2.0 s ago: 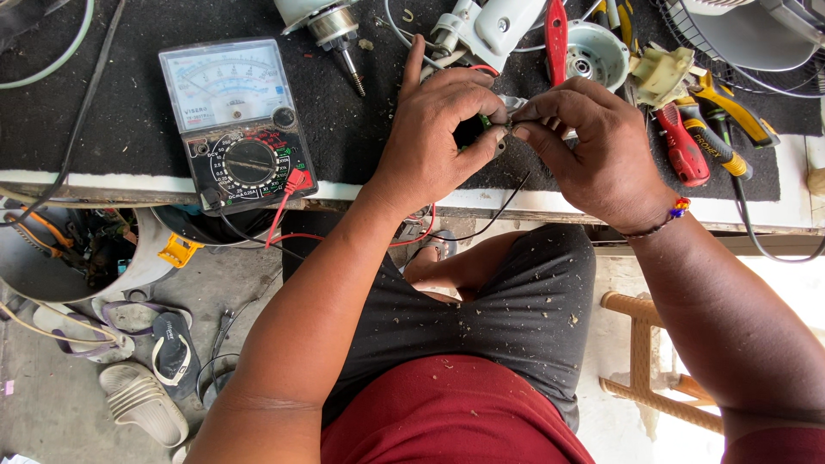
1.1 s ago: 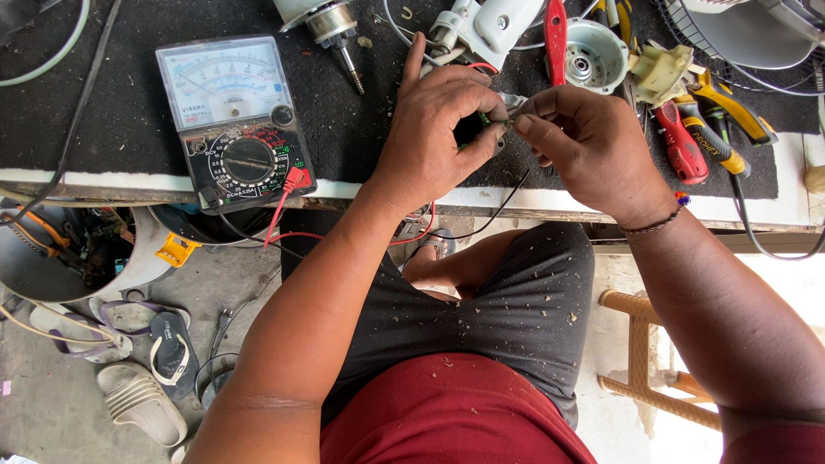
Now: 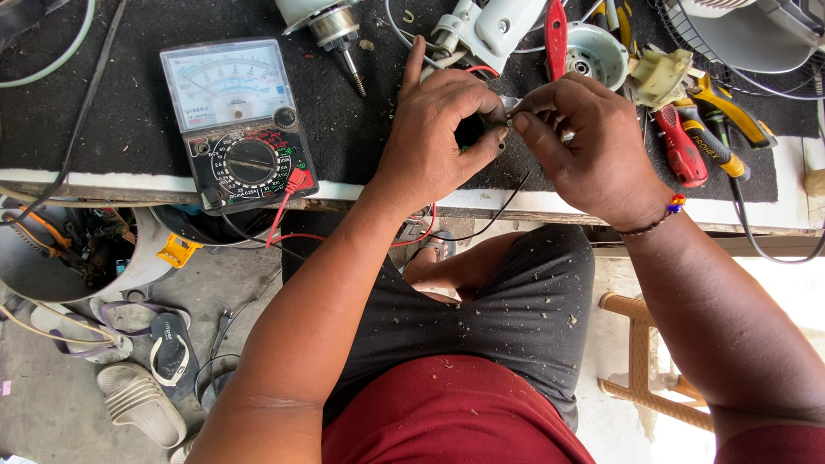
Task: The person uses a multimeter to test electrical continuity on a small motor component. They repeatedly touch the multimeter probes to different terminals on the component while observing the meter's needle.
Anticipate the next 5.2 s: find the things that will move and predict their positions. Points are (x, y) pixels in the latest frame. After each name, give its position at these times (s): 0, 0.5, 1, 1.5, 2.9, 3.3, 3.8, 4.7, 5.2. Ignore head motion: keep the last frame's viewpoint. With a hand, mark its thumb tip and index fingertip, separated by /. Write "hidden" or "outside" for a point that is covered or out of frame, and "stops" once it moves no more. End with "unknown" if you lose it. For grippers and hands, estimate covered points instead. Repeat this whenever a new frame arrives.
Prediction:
right hand: (521, 115)/(525, 116) (513, 115)/(526, 113) (518, 111)/(530, 131) (513, 114)/(526, 127) (517, 129)/(521, 127) (520, 122)/(524, 133) (523, 125)/(531, 137) (516, 130)/(521, 132) (519, 128)/(518, 143)

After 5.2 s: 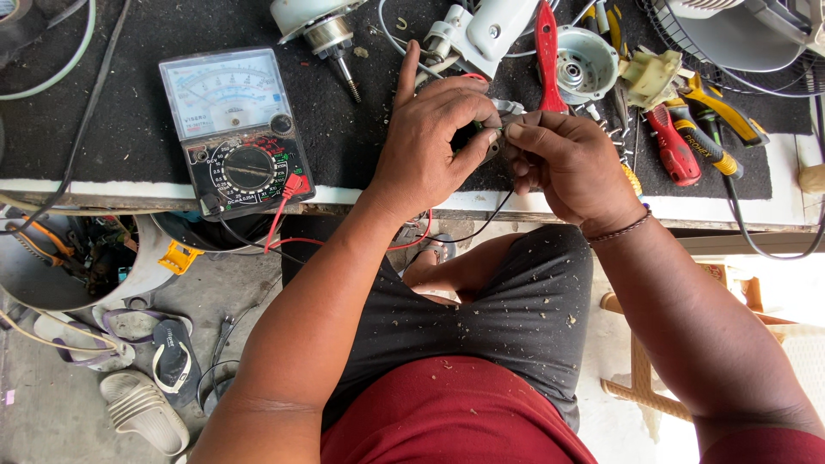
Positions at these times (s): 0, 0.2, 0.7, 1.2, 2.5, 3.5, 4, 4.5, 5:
right hand: (512, 130)/(511, 145) (507, 142)/(515, 129) (504, 131)/(513, 124) (504, 132)/(513, 122) (509, 137)/(523, 151) (520, 124)/(518, 145) (511, 134)/(511, 118) (513, 121)/(522, 145) (504, 124)/(518, 138)

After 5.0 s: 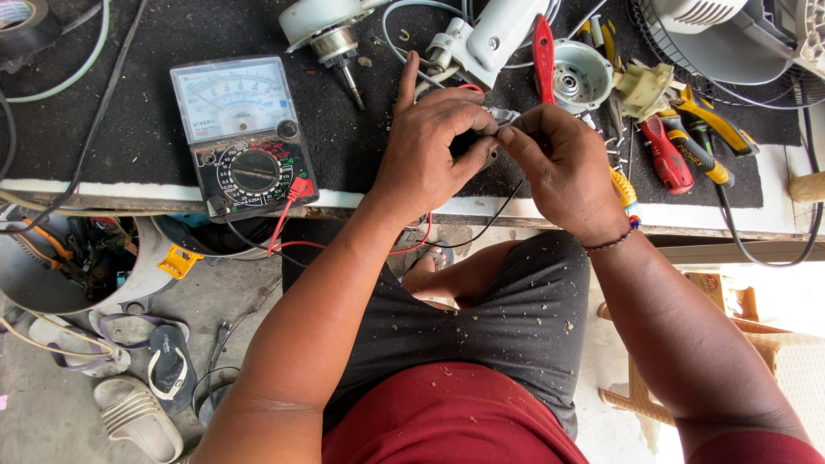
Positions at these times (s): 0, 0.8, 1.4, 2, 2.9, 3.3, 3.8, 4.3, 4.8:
black multimeter test lead: (501, 209) (501, 209) (507, 231) (554, 199) (547, 199) (544, 200) (545, 202) (582, 185) (579, 186)
red multimeter test lead: (469, 86) (469, 86) (469, 86) (469, 86) (424, 194) (419, 139) (455, 170) (430, 169) (438, 181)
left hand: (493, 137)/(492, 131) (472, 112)/(480, 98) (421, 102)/(432, 83) (411, 264)/(408, 250) (459, 64)/(464, 72) (430, 117)/(462, 118) (459, 144)/(478, 137) (467, 150)/(488, 136) (473, 158)/(491, 146)
right hand: (502, 132)/(516, 146) (550, 146)/(551, 146) (510, 234)/(506, 217) (545, 176)/(545, 166) (539, 177)/(542, 168) (538, 177)/(541, 172) (539, 174)/(541, 171) (560, 166)/(559, 153) (558, 168)/(561, 153)

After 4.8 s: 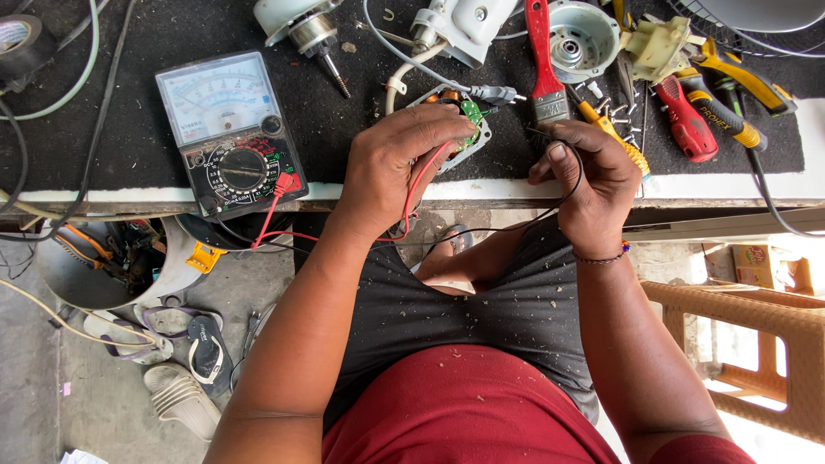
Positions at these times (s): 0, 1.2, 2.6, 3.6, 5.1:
black multimeter test lead: (579, 162) (541, 160) (519, 168) (522, 164) (495, 170)
left hand: (456, 141)/(473, 127) (451, 140)/(476, 123) (452, 141)/(474, 127) (449, 135)/(470, 121) (470, 155)/(478, 138)
right hand: (556, 144)/(558, 129) (506, 148)/(511, 135) (487, 145)/(491, 138) (489, 142)/(492, 136) (481, 150)/(486, 146)

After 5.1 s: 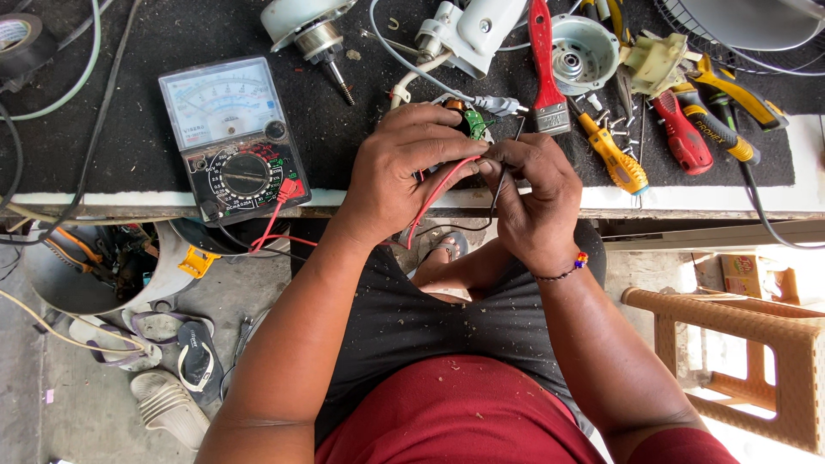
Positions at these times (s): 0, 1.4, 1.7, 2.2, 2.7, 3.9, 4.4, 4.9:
black multimeter test lead: (500, 179) (544, 175) (548, 172) (547, 184) (538, 186) (553, 189) (538, 186) (532, 185)
red multimeter test lead: (442, 184) (433, 173) (436, 170) (409, 168) (473, 214) (436, 167) (441, 171) (442, 171)
left hand: (476, 164)/(484, 147) (463, 143)/(469, 133) (462, 141)/(472, 130) (431, 142)/(440, 131) (501, 179)/(514, 169) (462, 138)/(468, 129) stops
right hand: (486, 159)/(491, 155) (518, 161)/(521, 145) (517, 156)/(520, 147) (516, 163)/(519, 155) (510, 177)/(523, 163) (519, 174)/(545, 162) (507, 177)/(525, 169) (504, 172)/(530, 174)

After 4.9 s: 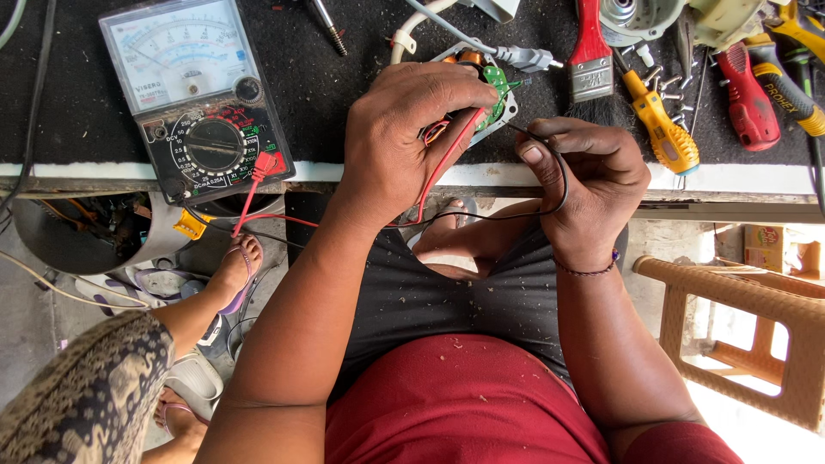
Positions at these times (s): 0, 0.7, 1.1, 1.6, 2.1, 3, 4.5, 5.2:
black multimeter test lead: (561, 164) (551, 162) (548, 161) (546, 158) (549, 158) (546, 156) (579, 121) (570, 121)
right hand: (527, 146)/(560, 150) (520, 146)/(550, 149) (518, 144)/(546, 147) (517, 143)/(547, 146) (521, 143)/(552, 148) (518, 142)/(549, 145) (534, 99)/(563, 93) (525, 98)/(552, 94)

